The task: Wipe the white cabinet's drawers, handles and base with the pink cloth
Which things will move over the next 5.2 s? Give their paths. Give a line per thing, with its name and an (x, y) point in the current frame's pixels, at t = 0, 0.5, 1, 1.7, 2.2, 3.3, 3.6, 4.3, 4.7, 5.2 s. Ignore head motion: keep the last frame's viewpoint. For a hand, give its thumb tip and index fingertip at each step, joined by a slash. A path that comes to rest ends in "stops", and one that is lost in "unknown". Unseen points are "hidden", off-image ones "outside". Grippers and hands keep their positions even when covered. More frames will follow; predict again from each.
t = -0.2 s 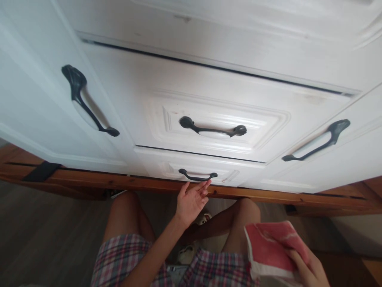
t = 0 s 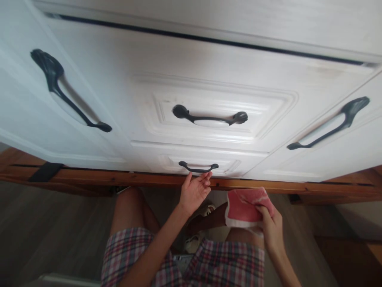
pink cloth: (247, 207) (221, 183) (219, 182) (219, 184) (223, 185) (230, 185) (231, 184) (233, 186) (228, 186) (223, 185)
left hand: (193, 171)/(207, 173) (204, 170)/(206, 175) (203, 170)/(205, 175) (207, 172)/(207, 175) (212, 177)/(213, 177) (226, 188)/(228, 173) (224, 187)/(225, 171) (226, 188)/(226, 172) (224, 186)/(226, 171) (213, 185)/(217, 171)
right hand: (256, 204)/(255, 208) (228, 173)/(228, 179) (228, 170)/(226, 180) (226, 172)/(225, 182) (230, 174)/(230, 184) (237, 176)/(237, 177) (242, 177)/(241, 178) (245, 180)/(245, 186) (231, 176)/(231, 176) (225, 173)/(224, 173)

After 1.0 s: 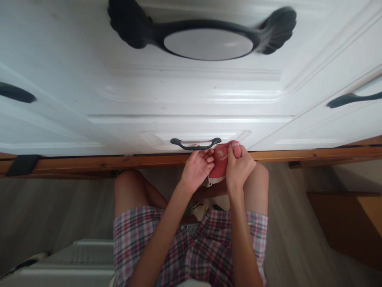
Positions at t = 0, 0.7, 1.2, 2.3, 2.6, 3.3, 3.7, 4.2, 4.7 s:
pink cloth: (223, 159) (223, 162) (227, 163) (235, 161) (237, 160) (238, 162) (232, 162) (227, 162) (224, 163)
left hand: (203, 148)/(206, 153) (207, 150)/(208, 153) (214, 155)/(215, 154) (231, 165)/(232, 148) (229, 164)/(228, 146) (230, 165)/(229, 147) (228, 163)/(230, 147) (215, 163)/(219, 147) (209, 165)/(212, 149)
right hand: (233, 146)/(230, 157) (231, 147)/(229, 159) (236, 150)/(235, 161) (244, 151)/(243, 152) (250, 152)/(248, 153) (253, 154)/(253, 161) (237, 152)/(236, 152) (229, 149)/(228, 148) (229, 147)/(229, 147)

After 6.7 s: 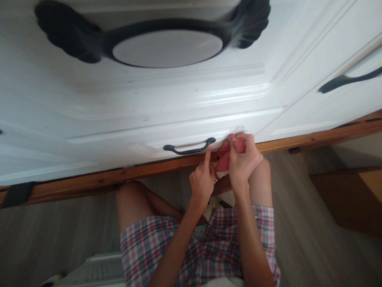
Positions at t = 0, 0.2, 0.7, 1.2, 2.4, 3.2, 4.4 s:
pink cloth: (227, 155) (225, 161) (237, 150) (223, 166) (223, 153) (222, 157) (218, 157)
left hand: (209, 166)/(207, 148) (209, 165)/(206, 147) (206, 165)/(207, 147) (187, 152)/(164, 151) (193, 153)/(161, 147) stops
right hand: (232, 137)/(232, 141) (227, 141)/(230, 146) (258, 132)/(260, 145) (226, 147)/(228, 149) (229, 140)/(231, 147) (227, 142)/(228, 150) (224, 142)/(225, 152)

